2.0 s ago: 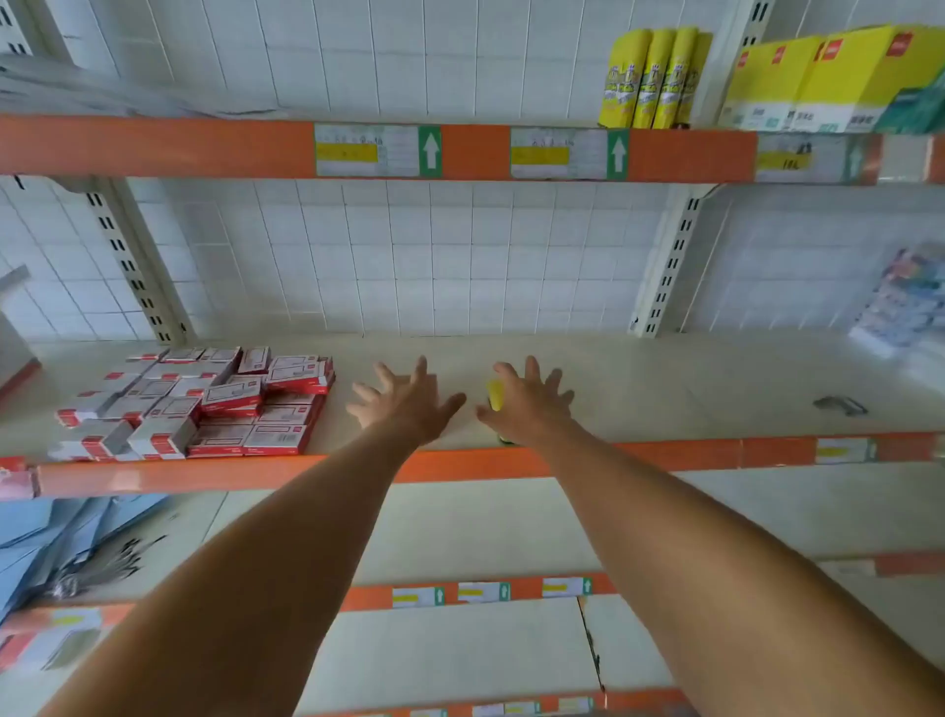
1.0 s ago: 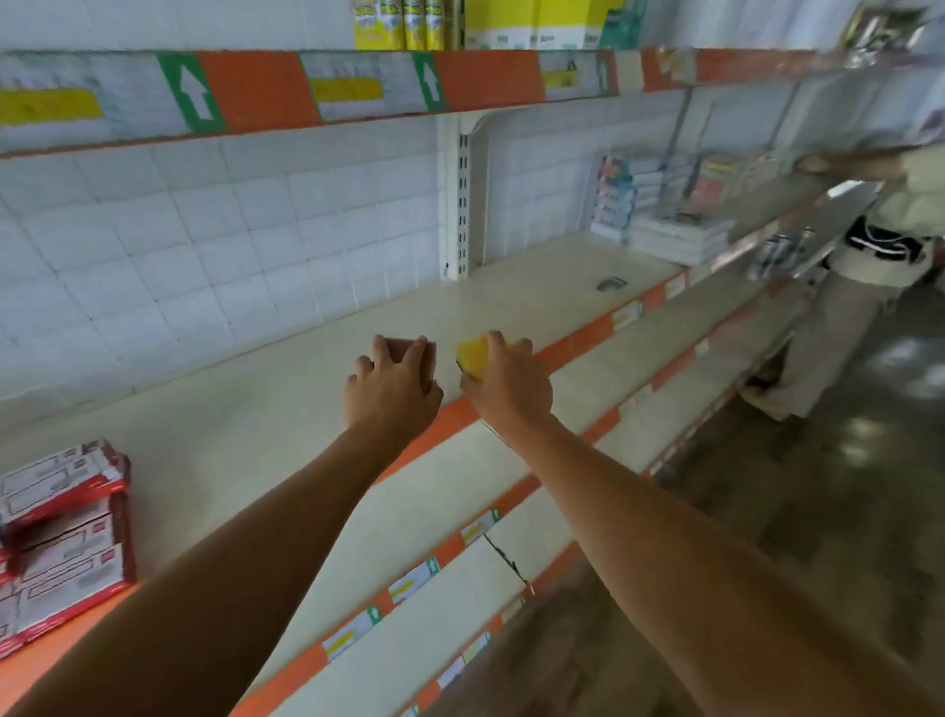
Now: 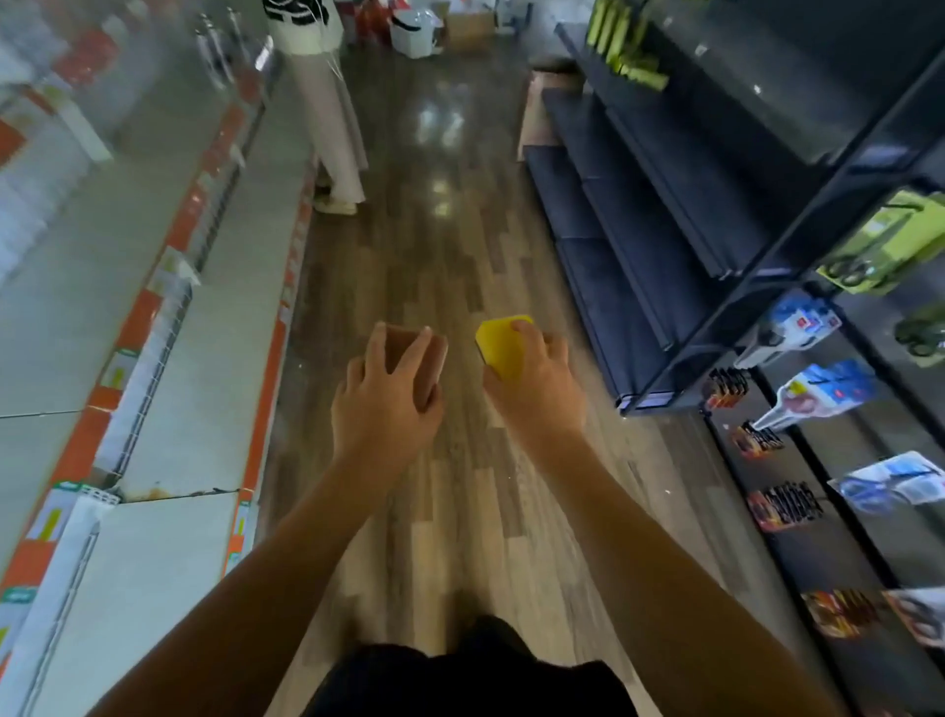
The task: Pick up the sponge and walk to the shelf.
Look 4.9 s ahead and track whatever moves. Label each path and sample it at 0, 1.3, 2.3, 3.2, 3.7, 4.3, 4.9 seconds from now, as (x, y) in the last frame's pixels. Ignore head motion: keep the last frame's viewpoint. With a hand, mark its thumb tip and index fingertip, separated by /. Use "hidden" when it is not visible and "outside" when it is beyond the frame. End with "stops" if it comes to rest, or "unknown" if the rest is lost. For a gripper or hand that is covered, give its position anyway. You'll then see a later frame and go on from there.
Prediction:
brown and white sponge: (411, 361) (426, 210) (451, 110) (485, 50) (501, 35) (497, 10) (546, 6)
yellow sponge: (505, 344) (479, 209) (489, 112) (522, 51) (531, 36) (526, 8) (571, 11)
left hand: (445, 389)/(421, 330) (440, 218)/(430, 179) (463, 112)/(455, 87) (498, 50)/(491, 29) (511, 34)/(507, 15) (505, 9)/outside (549, 6)/outside
right hand: (485, 365)/(516, 324) (464, 218)/(487, 189) (479, 117)/(495, 96) (514, 52)/(527, 37) (523, 35)/(536, 26) (517, 5)/outside (561, 9)/(578, 2)

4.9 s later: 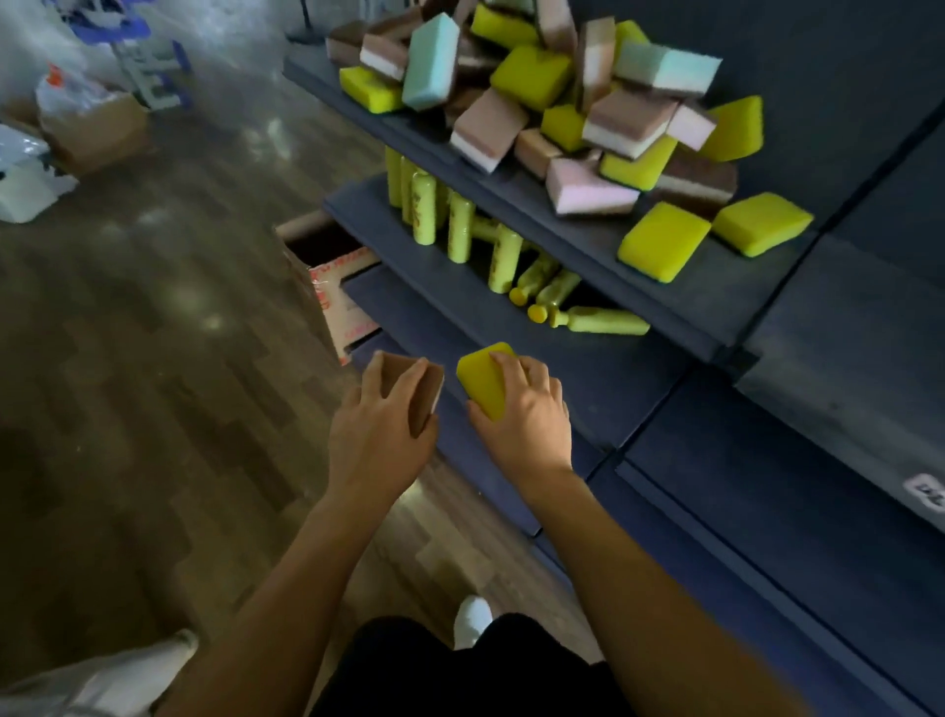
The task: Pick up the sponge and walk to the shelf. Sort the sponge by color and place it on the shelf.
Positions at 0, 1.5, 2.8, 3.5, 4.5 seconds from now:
brown and white sponge: (408, 390) (872, 305) (875, 324) stops
yellow sponge: (487, 378) outside outside outside outside
left hand: (436, 414)/(418, 361) (899, 346)/(929, 279) outside outside outside
right hand: (471, 402)/(499, 354) outside outside outside outside

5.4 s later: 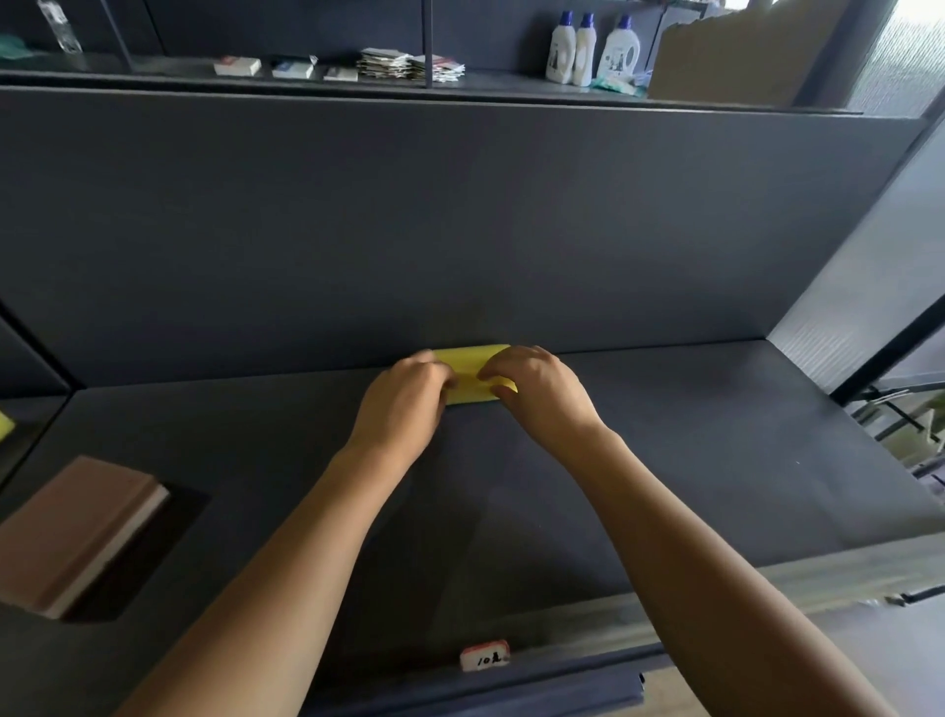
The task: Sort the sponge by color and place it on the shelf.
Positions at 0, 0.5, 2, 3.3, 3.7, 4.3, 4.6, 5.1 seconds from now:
brown and white sponge: (77, 534) (77, 534) (216, 467) (381, 406) (386, 394) (392, 378) stops
left hand: (434, 388)/(451, 375) (404, 400)/(407, 376) (177, 519)/(167, 430) (345, 437)/(353, 387) (350, 414)/(375, 392) (357, 394)/(374, 369) (398, 401)/(408, 356) (404, 382)/(419, 353)
right hand: (501, 387)/(481, 375) (452, 385)/(441, 358) (211, 504)/(185, 421) (404, 432)/(378, 381) (409, 414)/(365, 387) (418, 402)/(398, 359) (459, 397)/(452, 349) (460, 391)/(448, 354)

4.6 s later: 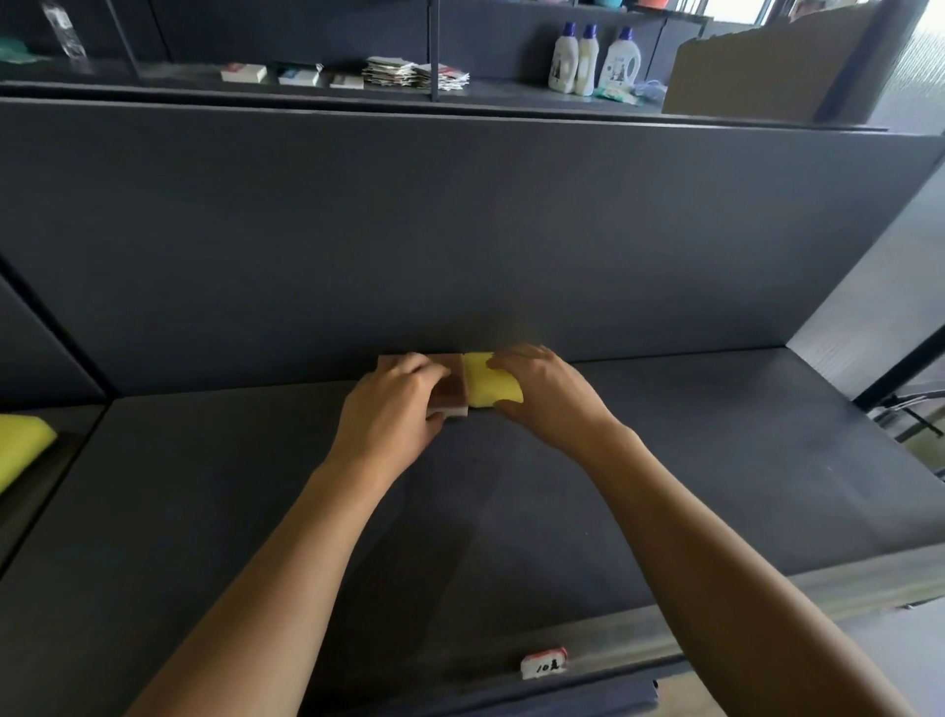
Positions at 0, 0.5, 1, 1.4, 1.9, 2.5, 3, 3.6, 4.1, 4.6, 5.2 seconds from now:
yellow sponge: (21, 446) (21, 446) (21, 446) (21, 446) (21, 446) (21, 446) (21, 446) (27, 477) (283, 441) (543, 444) (615, 409)
yellow sponge: outside outside outside outside outside outside outside outside (87, 521) (457, 491) (563, 465)
left hand: (440, 409)/(450, 365) (444, 391)/(458, 362) (450, 389)/(465, 364) (460, 391)/(470, 363) (275, 435)/(263, 404) outside outside outside (91, 560)/(82, 495) (465, 526)/(461, 467) (589, 492)/(573, 433)
right hand: (497, 406)/(489, 358) (498, 399)/(484, 363) (506, 398)/(493, 361) (505, 401)/(493, 361) (325, 405)/(305, 375) outside outside outside (200, 519)/(218, 423) (528, 497)/(541, 412) (629, 450)/(622, 376)

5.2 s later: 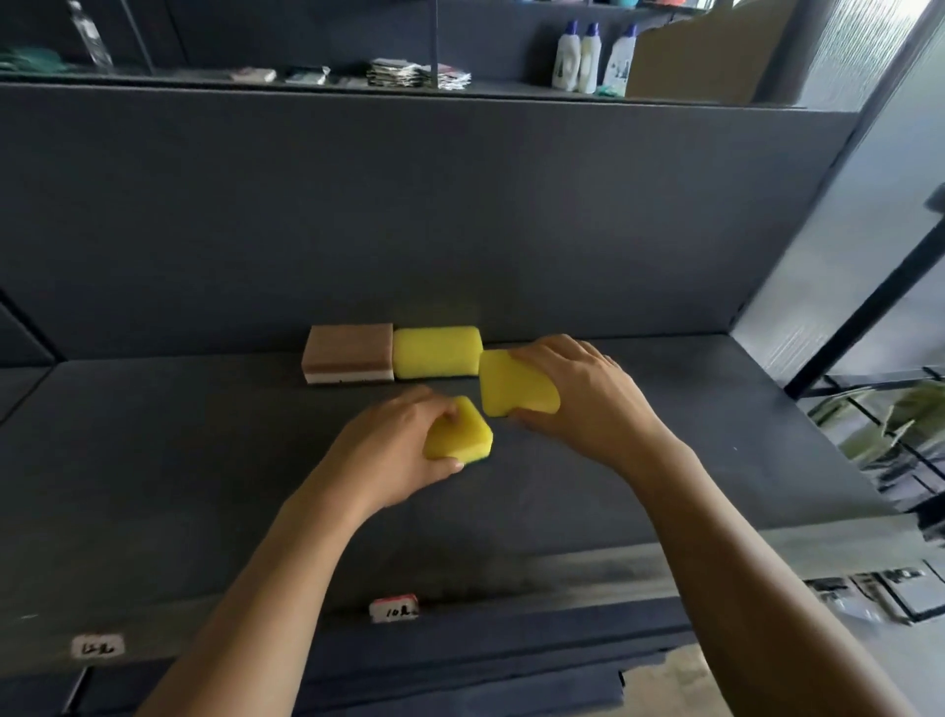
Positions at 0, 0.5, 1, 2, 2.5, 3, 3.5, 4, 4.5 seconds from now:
yellow sponge: (518, 383) (499, 379) (484, 377) (534, 351) (521, 349) (512, 345) (523, 334) stops
yellow sponge: (456, 433) (440, 449) (440, 449) (440, 449) (440, 449) (440, 449) (443, 436) (454, 447) (471, 426)
left hand: (464, 455)/(460, 401) (478, 414)/(462, 328) (470, 403)/(456, 330) (481, 368)/(474, 341) (463, 373)/(470, 344) (463, 374)/(472, 343) (458, 447)/(434, 372) (444, 473)/(436, 392) (471, 450)/(467, 373)
right hand: (511, 417)/(512, 347) (486, 416)/(499, 348) (479, 412)/(479, 346) (535, 374)/(521, 326) (521, 372)/(506, 329) (513, 371)/(497, 330) (482, 425)/(470, 378) (472, 472)/(447, 398) (487, 460)/(466, 395)

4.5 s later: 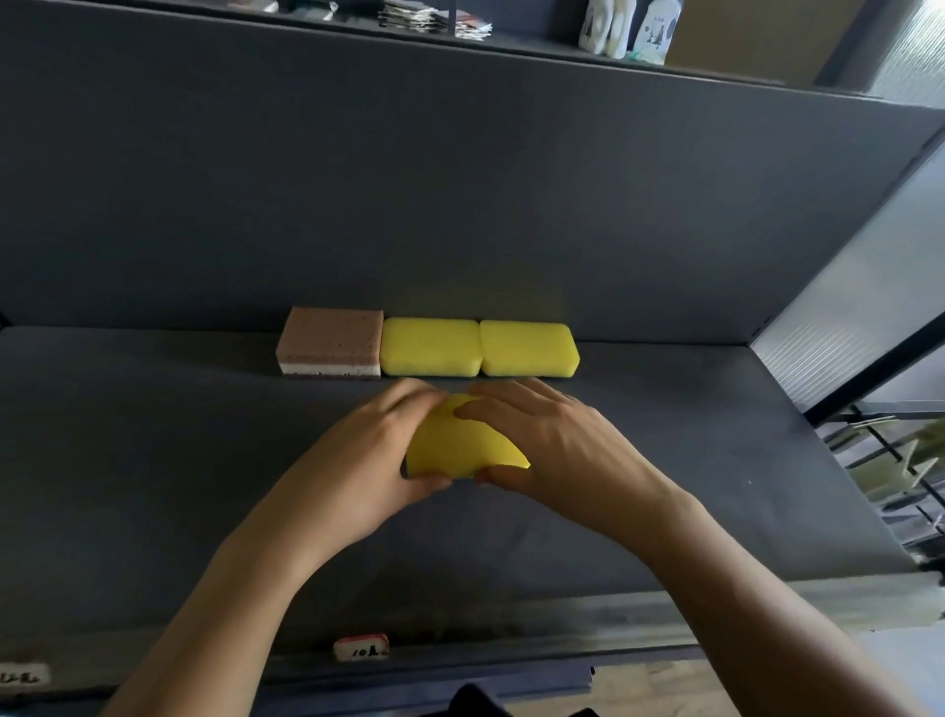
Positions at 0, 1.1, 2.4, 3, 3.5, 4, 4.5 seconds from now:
yellow sponge: (462, 439) (437, 327) (419, 325) (421, 328) (439, 329) (439, 329) hidden
left hand: (460, 475)/(462, 384) (370, 375)/(371, 329) (391, 367)/(377, 311) (400, 354)/(397, 310) (265, 356)/(265, 313) outside outside
right hand: (477, 482)/(459, 408) (442, 353)/(428, 307) (433, 362)/(416, 301) (441, 361)/(427, 308) (305, 347)/(295, 311) outside outside

